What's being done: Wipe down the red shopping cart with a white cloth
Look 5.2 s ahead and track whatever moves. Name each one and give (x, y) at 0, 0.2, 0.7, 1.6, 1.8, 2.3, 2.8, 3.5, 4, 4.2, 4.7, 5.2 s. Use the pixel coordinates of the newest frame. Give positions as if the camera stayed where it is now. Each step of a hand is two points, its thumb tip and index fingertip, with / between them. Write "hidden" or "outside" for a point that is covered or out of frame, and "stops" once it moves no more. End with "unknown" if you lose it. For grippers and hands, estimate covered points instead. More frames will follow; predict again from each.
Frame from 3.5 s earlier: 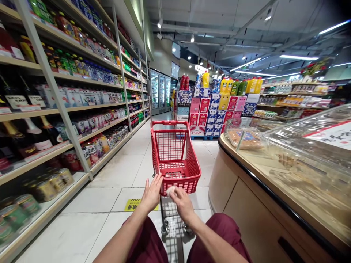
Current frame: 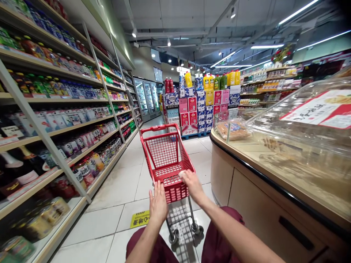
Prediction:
white cloth: (182, 175) (175, 178) (172, 179) (188, 171) (169, 182) (187, 173) (185, 175) (191, 172) (179, 178) (180, 176) (187, 173) (184, 179)
left hand: (161, 201)/(163, 184) (161, 202)/(163, 184) (161, 204)/(163, 185) (162, 204)/(164, 184) (162, 204)/(164, 185) (162, 203)/(163, 185) (164, 203)/(165, 185) (165, 202)/(166, 185) (166, 203)/(167, 185) (163, 200)/(164, 183) (162, 200)/(163, 183) (174, 195)/(175, 188)
right hand: (183, 181)/(178, 176) (181, 183)/(176, 177) (180, 184)/(174, 179) (186, 181)/(181, 175) (180, 186)/(174, 181) (186, 183)/(180, 176) (187, 183)/(182, 175) (190, 183)/(184, 175) (185, 185)/(179, 177) (185, 184)/(179, 178) (187, 182)/(181, 175) (191, 185)/(184, 179)

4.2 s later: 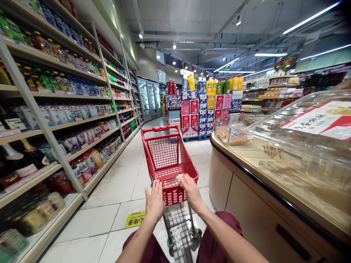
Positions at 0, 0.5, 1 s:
white cloth: (179, 178) (186, 175) (183, 180)
left hand: (161, 200)/(163, 183) (160, 200)/(161, 183) (172, 195)/(173, 189)

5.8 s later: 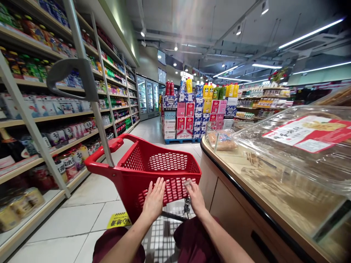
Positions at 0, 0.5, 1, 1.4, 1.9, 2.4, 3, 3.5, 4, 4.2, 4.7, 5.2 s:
white cloth: (188, 183) (172, 182) (156, 179) (144, 189) (119, 182) (137, 173) (166, 177) (181, 184) (193, 177) (196, 186) (185, 168) (189, 169)
left hand: (159, 198)/(164, 182) (146, 200)/(151, 184) (131, 203)/(136, 185) (119, 205)/(123, 186) (101, 206)/(100, 187) (114, 201)/(116, 182) (150, 196)/(154, 179) (169, 195)/(174, 180) (177, 194)/(182, 179) (172, 191)/(176, 176) (150, 186)/(153, 171) (150, 188)/(153, 172)
right hand: (191, 188)/(185, 182) (175, 190)/(169, 184) (160, 190)/(155, 185) (145, 193)/(140, 188) (121, 188)/(115, 182) (138, 185)/(134, 180) (169, 187)/(164, 182) (184, 187)/(179, 184) (197, 184)/(192, 180) (202, 185)/(197, 181) (189, 173)/(183, 169) (188, 173)/(181, 169)

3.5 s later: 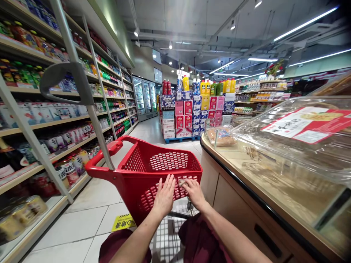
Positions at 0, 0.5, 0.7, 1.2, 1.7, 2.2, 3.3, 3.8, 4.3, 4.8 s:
white cloth: (182, 183) (194, 175) (197, 184) (186, 167) (189, 168) (166, 170) (126, 172) (74, 116) (92, 155) (112, 198)
left hand: (171, 195)/(175, 179) (179, 193)/(184, 178) (173, 190)/(177, 175) (151, 187)/(154, 172) (152, 188)/(153, 172) (148, 189)/(151, 173) (109, 194)/(113, 176) (87, 189)/(92, 170) stops
right hand: (186, 185)/(181, 183) (199, 182)/(193, 178) (204, 183)/(198, 179) (190, 171)/(183, 167) (189, 172)/(182, 168) (179, 175)/(171, 169) (134, 178)/(127, 170) (92, 135)/(75, 130) (103, 163)/(88, 161) (115, 208)/(112, 207)

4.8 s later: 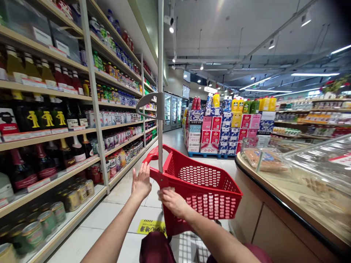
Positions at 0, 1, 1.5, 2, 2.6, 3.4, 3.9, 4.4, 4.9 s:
white cloth: (161, 194) (200, 180) (207, 181) (221, 183) (237, 189) (233, 201) (226, 189) (217, 206) (205, 191)
left hand: (147, 183)/(149, 166) (170, 191)/(173, 175) (192, 195)/(195, 181) (200, 197)/(203, 184) (200, 198)/(203, 184) (204, 206)/(209, 191) (203, 209)/(208, 193) (198, 210)/(203, 194) (190, 208)/(193, 192)
right hand: (163, 204)/(160, 201) (197, 184)/(192, 178) (216, 189)/(209, 182) (234, 194)/(225, 184) (240, 198)/(233, 187) (243, 207)/(233, 197) (233, 206)/(226, 196) (219, 205)/(212, 199) (209, 202)/(204, 195)

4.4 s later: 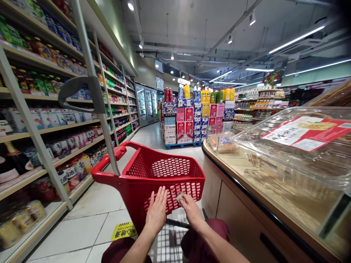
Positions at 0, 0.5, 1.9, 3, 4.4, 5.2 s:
white cloth: (180, 197) (168, 185) (128, 195) (163, 175) (195, 194) (187, 189)
left hand: (162, 206)/(166, 189) (153, 207)/(156, 189) (113, 216)/(113, 196) (147, 192)/(149, 176) (158, 193)/(160, 177) (158, 194)/(161, 178)
right hand: (182, 196)/(176, 191) (172, 195)/(167, 190) (129, 198)/(123, 194) (170, 181)/(164, 175) (204, 197)/(196, 189) (191, 193)/(184, 188)

